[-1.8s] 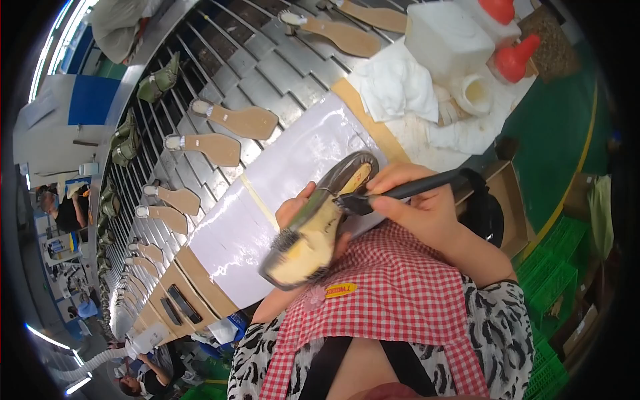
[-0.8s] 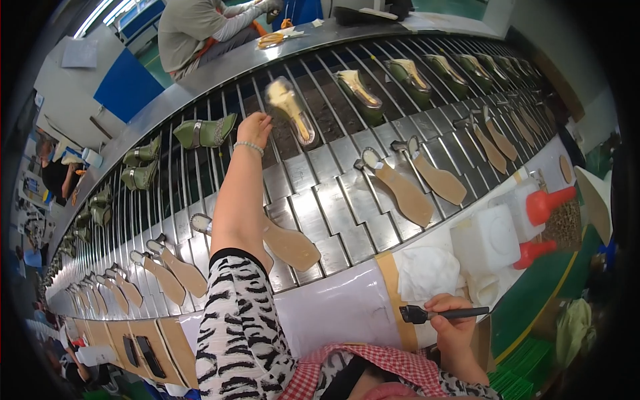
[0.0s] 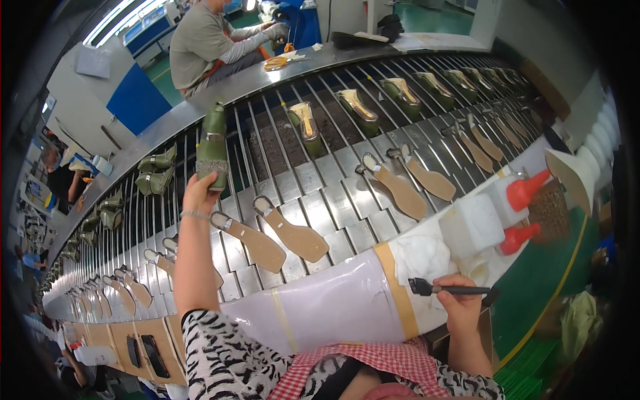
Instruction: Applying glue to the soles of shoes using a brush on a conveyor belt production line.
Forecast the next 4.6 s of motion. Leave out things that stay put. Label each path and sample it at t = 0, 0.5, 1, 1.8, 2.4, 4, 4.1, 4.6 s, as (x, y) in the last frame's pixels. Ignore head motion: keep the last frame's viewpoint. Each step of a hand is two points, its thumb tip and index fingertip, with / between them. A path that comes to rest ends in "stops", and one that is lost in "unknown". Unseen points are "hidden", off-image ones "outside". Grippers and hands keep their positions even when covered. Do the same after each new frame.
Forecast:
black glue brush: (448, 289) (499, 271) (487, 266) (480, 263) (412, 367) (408, 374) stops
green shoe on last: (212, 148) (315, 318) (294, 331) (327, 342) (364, 351) (360, 362) stops
left hand: (211, 170)/(209, 167) (298, 257)/(297, 241) (293, 316)/(267, 280) (339, 324)/(321, 297) (366, 341)/(348, 323) (342, 393)/(371, 344) stops
right hand: (439, 294)/(444, 282) (492, 275)/(499, 269) (481, 275)/(485, 269) (496, 262)/(488, 269) (401, 374)/(403, 363) (389, 376)/(398, 369) (387, 378)/(395, 372) (389, 384)/(399, 375)

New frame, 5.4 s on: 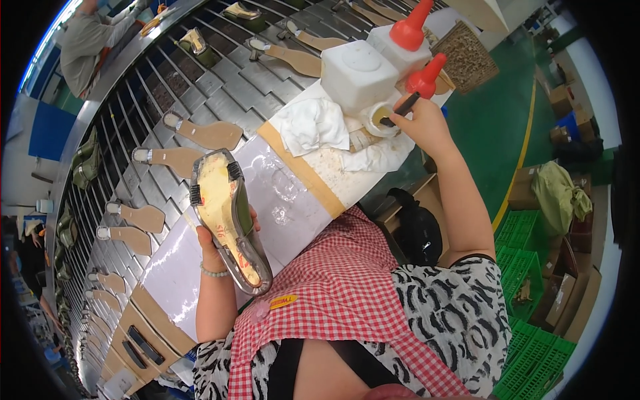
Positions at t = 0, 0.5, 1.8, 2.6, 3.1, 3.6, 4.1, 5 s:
black glue brush: (402, 108) (405, 114) (328, 244) (335, 263) (345, 193) (328, 204) (323, 226) (370, 173)
green shoe on last: (230, 220) (238, 222) (288, 220) (291, 222) (246, 247) (257, 255) (258, 257) (136, 68)
left hand: (191, 227)/(240, 192) (200, 228)/(253, 197) (250, 210)/(288, 194) (254, 212)/(292, 197) (279, 257)/(222, 224) (296, 273)/(231, 239) (299, 276)/(232, 243) (134, 64)/(129, 55)
right hand: (396, 116)/(400, 110) (422, 111)/(417, 116) (314, 254)/(313, 240) (320, 278)/(317, 264) (331, 201)/(332, 185) (313, 210)/(315, 199) (307, 240)/(305, 230) (358, 182)/(364, 165)

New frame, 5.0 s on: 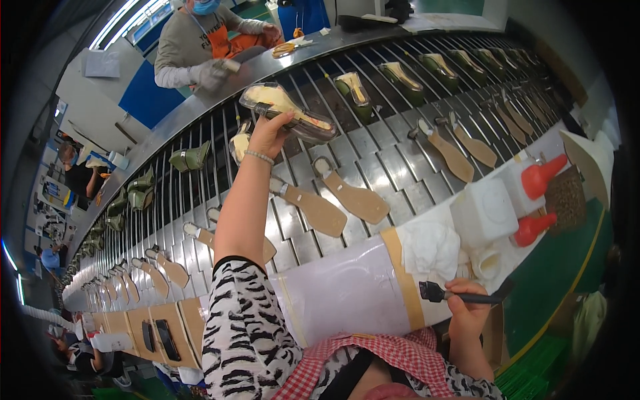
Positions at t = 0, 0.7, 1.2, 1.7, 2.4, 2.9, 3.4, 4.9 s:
black glue brush: (458, 296) (442, 271) (459, 280) (477, 282) (491, 258) (503, 264) (490, 253) (380, 378)
green shoe on last: (285, 112) (303, 123) stops
green shoe on last: (241, 145) (243, 147) (243, 142) (222, 178) (279, 319) (278, 287) (293, 334) (317, 344)
left hand: (290, 112)/(283, 97) (255, 171)/(229, 154) (248, 158)/(246, 137) (187, 167)/(186, 156) (273, 316)/(268, 290) (278, 291)/(278, 270) (327, 346)/(301, 301) (335, 339)/(311, 315)
right hand: (447, 300)/(456, 289) (439, 274)/(443, 263) (457, 283)/(463, 273) (475, 284)/(482, 275) (486, 265)/(491, 258) (499, 264)/(502, 256) (502, 254)/(495, 261) (370, 385)/(374, 373)

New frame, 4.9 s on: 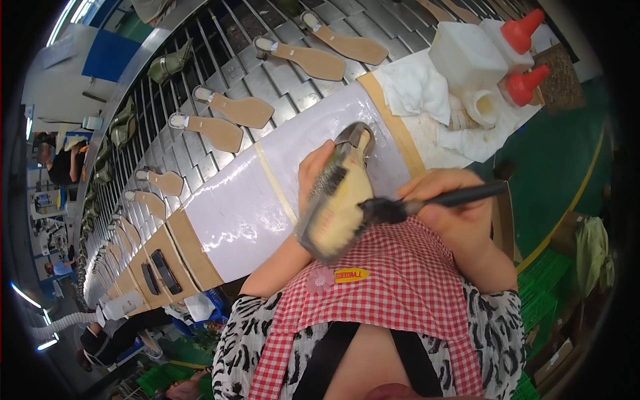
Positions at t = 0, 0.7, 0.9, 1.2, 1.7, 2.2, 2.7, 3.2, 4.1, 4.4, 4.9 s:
black glue brush: (432, 201) (422, 182) (418, 197) (424, 208) (438, 205) (506, 111) (511, 122) (518, 122) (416, 229) (411, 238) (418, 217)
green shoe on last: (337, 195) (356, 185) (358, 189) (359, 193) (365, 193) (304, 176) (302, 179) (329, 176) (355, 187) stops
left hand: (356, 188)/(325, 151) (360, 224)/(370, 181) (359, 226)/(370, 185) (358, 230)/(370, 193) (361, 233)/(376, 189) (283, 176)/(309, 155) (274, 173)/(305, 159) (296, 150)/(332, 147) (346, 170)/(360, 155) stops
right hand: (421, 214)/(422, 195) (399, 186)/(407, 166) (398, 200)/(407, 184) (402, 211)/(409, 197) (418, 214)/(422, 199) (500, 114)/(506, 109) (516, 119)/(512, 115) (531, 136)/(524, 130) (398, 233)/(404, 219) (395, 252)/(398, 240) (397, 228)/(402, 214)

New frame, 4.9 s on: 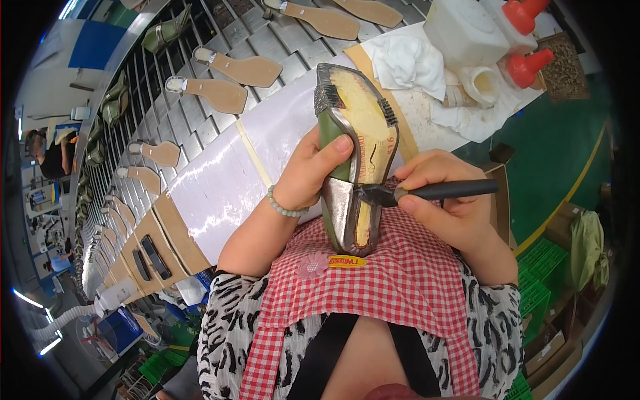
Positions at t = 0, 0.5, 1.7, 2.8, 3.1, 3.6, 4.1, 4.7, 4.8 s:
black glue brush: (428, 191) (463, 157) (412, 154) (391, 201) (403, 192) (451, 144) (455, 117) (472, 92) (463, 83)
green shoe on last: (357, 157) (290, 161) (321, 188) (340, 163) (330, 155) (309, 138) (96, 115) outside outside
left hand: (346, 137)/(361, 123) (327, 172)/(305, 125) (355, 208)/(306, 167) (315, 141)/(341, 133) unknown
right hand: (405, 203)/(411, 187) (451, 162)/(459, 142) (389, 162)/(393, 152) (377, 219)/(379, 205) (380, 205)/(384, 194) (452, 145)/(451, 137) (448, 121)/(452, 108) (463, 92)/(470, 85) (452, 85)/(460, 78)

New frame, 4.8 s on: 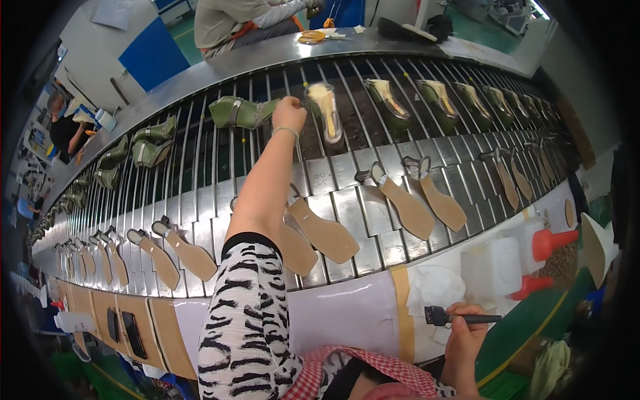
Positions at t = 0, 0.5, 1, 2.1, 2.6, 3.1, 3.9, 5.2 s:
black glue brush: (462, 318) (452, 315) (442, 257) (505, 287) (502, 294) (524, 295) (507, 269) (456, 336)
green shoe on last: (241, 112) (228, 110) (230, 247) (321, 236) (340, 252) (360, 270) (370, 276) (404, 315)
left hand: (300, 111)/(296, 101) (233, 110)/(222, 98) (220, 183)/(224, 177) (335, 255)/(332, 236) (403, 244)/(407, 230) (346, 272)/(350, 239) (388, 292)/(370, 253) (406, 314)/(403, 297)
right hand: (454, 320)/(461, 311) (448, 318)/(452, 308) (446, 271)/(447, 271) (498, 287)/(500, 281) (495, 294)/(495, 291) (517, 295)/(521, 292) (500, 275)/(505, 269) (444, 343)/(450, 332)

